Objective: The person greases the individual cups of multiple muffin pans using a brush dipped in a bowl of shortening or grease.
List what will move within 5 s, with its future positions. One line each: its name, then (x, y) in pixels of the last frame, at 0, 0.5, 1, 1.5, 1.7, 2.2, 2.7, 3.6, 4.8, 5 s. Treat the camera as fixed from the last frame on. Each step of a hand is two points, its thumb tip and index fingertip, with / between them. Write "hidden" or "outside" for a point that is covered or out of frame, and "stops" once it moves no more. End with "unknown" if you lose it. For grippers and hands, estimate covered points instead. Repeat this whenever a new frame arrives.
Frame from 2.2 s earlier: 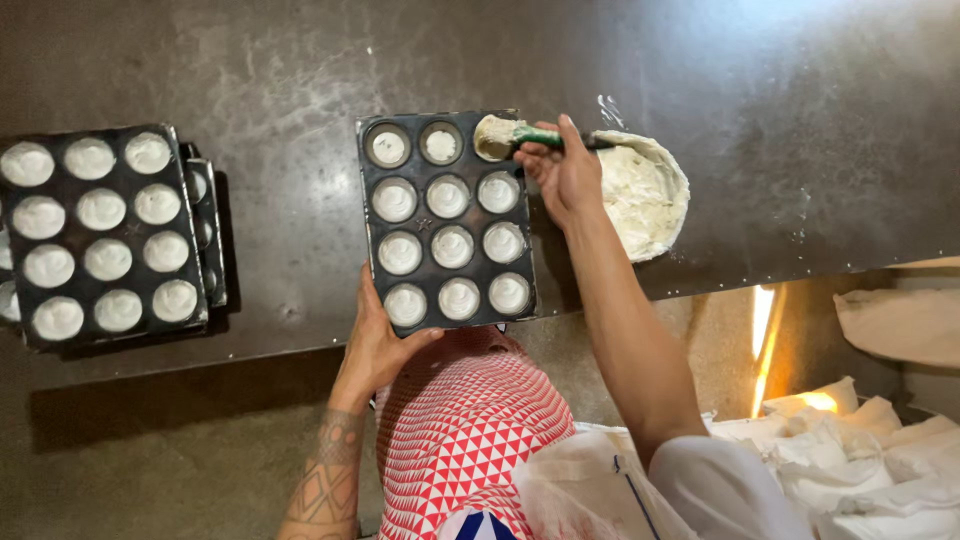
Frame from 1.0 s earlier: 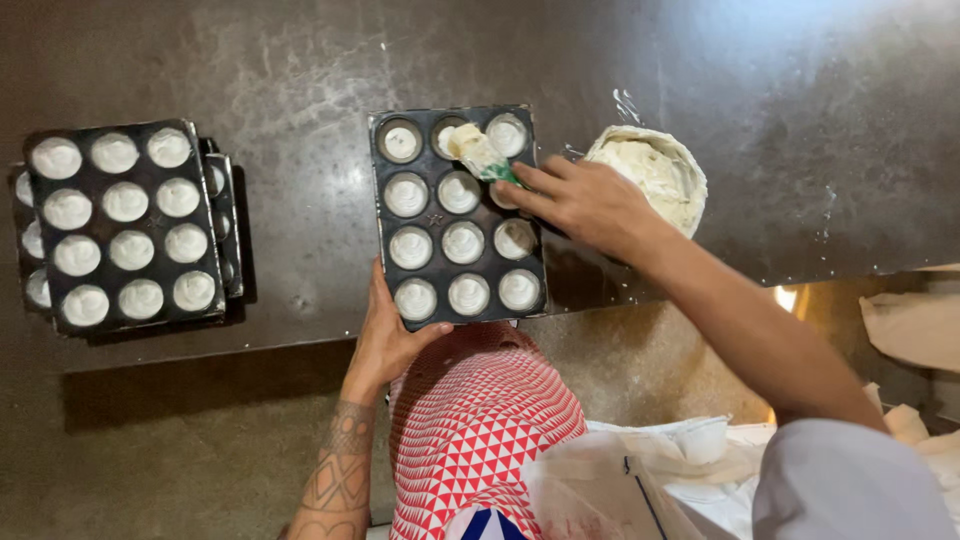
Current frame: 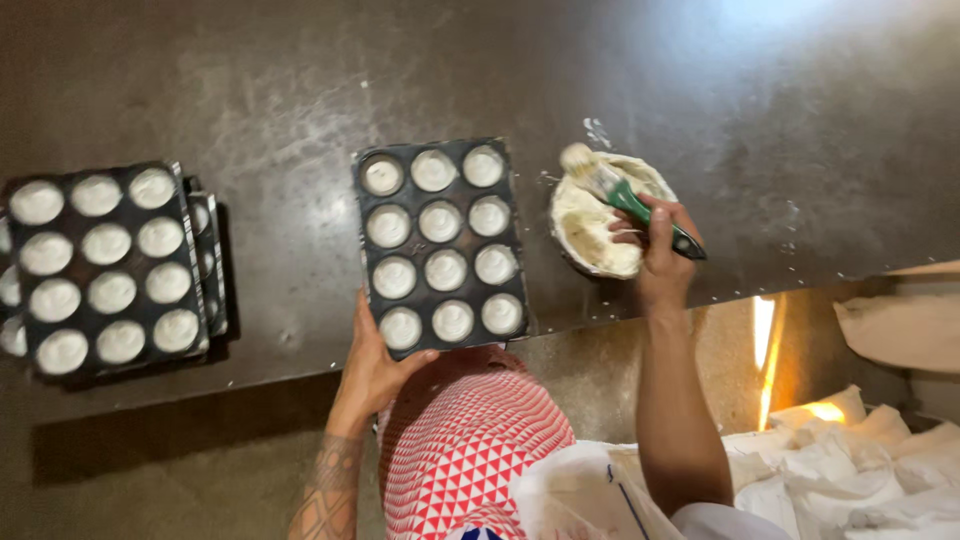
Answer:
green-handled brush: (627, 199) (654, 225) (418, 189) (404, 135) (424, 153) (584, 256) (572, 306) (616, 282) (608, 281) (634, 237)
dark twelve-cup muffin pan: (442, 246) (442, 246) (442, 246) (442, 246) (442, 246) (446, 252) (456, 262) (111, 311) (87, 277) (87, 277)
left hand: (436, 356)/(362, 281) (436, 356)/(364, 280) (447, 350)/(366, 281) (450, 353)/(369, 282) (447, 354)/(365, 284) (424, 353)/(366, 319) (380, 357)/(369, 331) (242, 318)/(207, 326) (408, 391)/(308, 358) (432, 399)/(333, 345)
right hand: (657, 206)/(634, 197) (652, 232)/(654, 223) (462, 214)/(422, 203) (398, 105)/(407, 131) (448, 125)/(423, 144) (639, 263)/(598, 249) (644, 324)/(597, 298) (680, 302)/(636, 280) (632, 278)/(619, 276) (649, 228)/(636, 239)

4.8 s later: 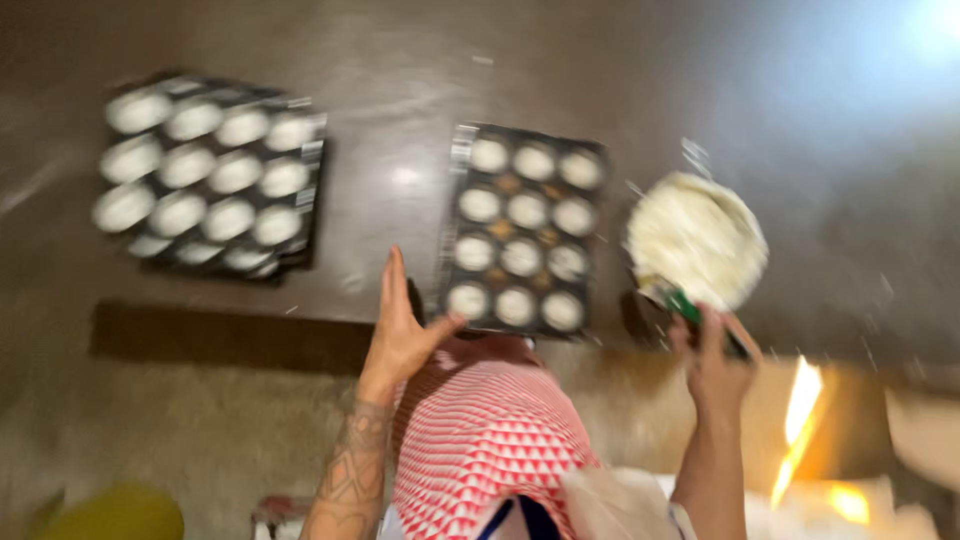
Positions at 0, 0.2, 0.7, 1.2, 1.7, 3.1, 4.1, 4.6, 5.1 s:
green-handled brush: (686, 307) (729, 277) (752, 335) (566, 319) (608, 324) (520, 270) (735, 288) (509, 296) (488, 251)
left hand: (459, 321)/(390, 253) (479, 337)/(418, 250) (500, 313)/(459, 217) (493, 309)/(447, 214) (493, 313)/(449, 219) (482, 303)/(438, 210) (471, 203)/(458, 194) (314, 335)/(277, 274) (475, 304)/(438, 228)
right hand: (713, 312)/(698, 308) (750, 273)/(731, 281) (746, 344)/(746, 329) (567, 345)/(566, 333) (663, 334)/(625, 321) (521, 263)/(522, 278) (736, 281)/(731, 285) (545, 332)/(513, 303) (486, 236)/(484, 255)

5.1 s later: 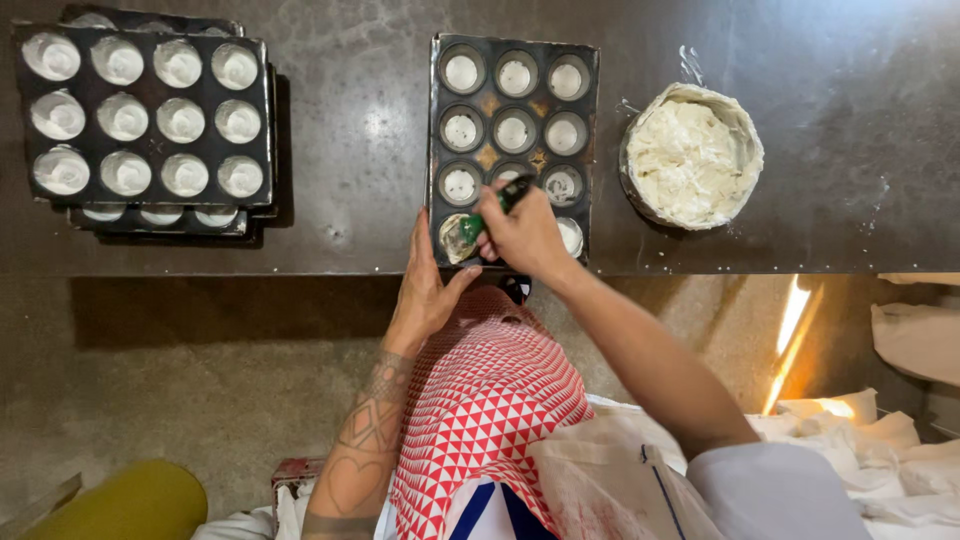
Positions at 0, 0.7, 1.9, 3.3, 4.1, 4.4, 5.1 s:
green-handled brush: (480, 219) (733, 194) (592, 177) (514, 201) (765, 196) (759, 201) (462, 203)
right hand: (474, 204)/(476, 224) (742, 180)/(732, 191) (606, 154)/(586, 176) (516, 217)/(516, 203) (777, 184)/(769, 195) (761, 184)/(756, 194) (467, 225)/(471, 210)

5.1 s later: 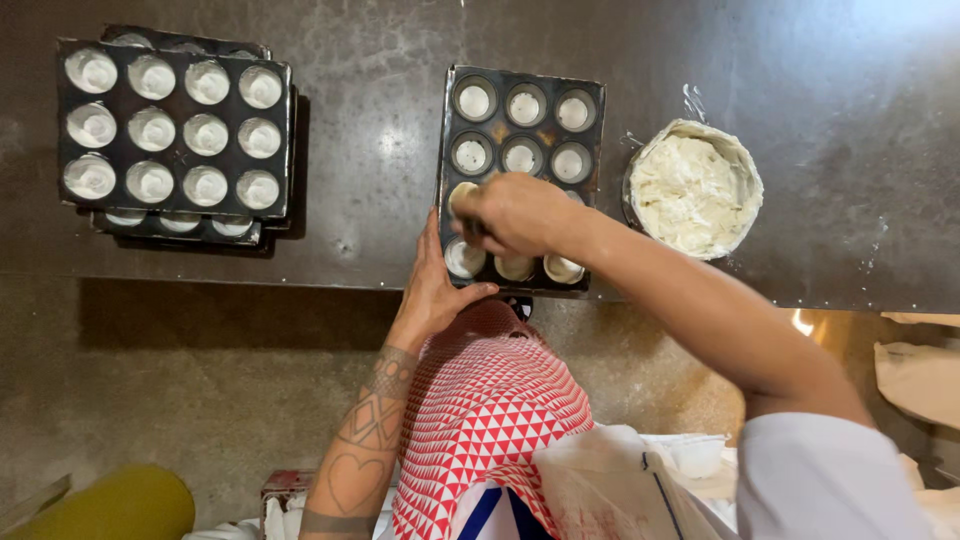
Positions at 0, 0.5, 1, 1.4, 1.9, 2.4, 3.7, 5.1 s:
green-handled brush: (468, 214) (548, 197) (720, 231) (645, 205) (586, 142) (736, 193) (531, 142) (630, 204)
right hand: (473, 236)/(477, 222) (608, 210)/(572, 200) (740, 215)/(738, 226) (661, 240)/(649, 214) (595, 115)/(588, 140) (779, 205)/(742, 186) (522, 148)/(535, 151) (660, 228)/(652, 203)

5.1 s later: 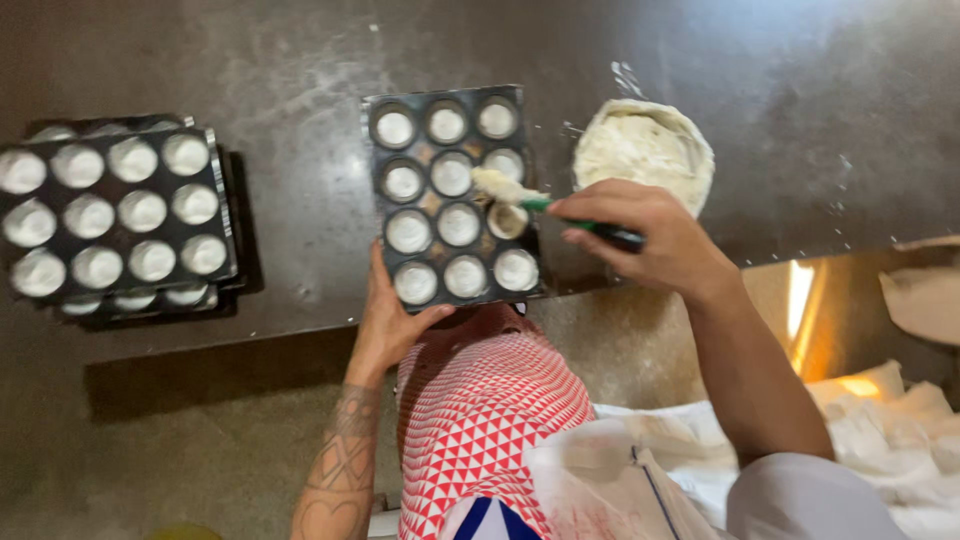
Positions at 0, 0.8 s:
green-handled brush: (546, 207) (435, 160)
right hand: (579, 225)/(566, 203) (442, 133)/(432, 155)

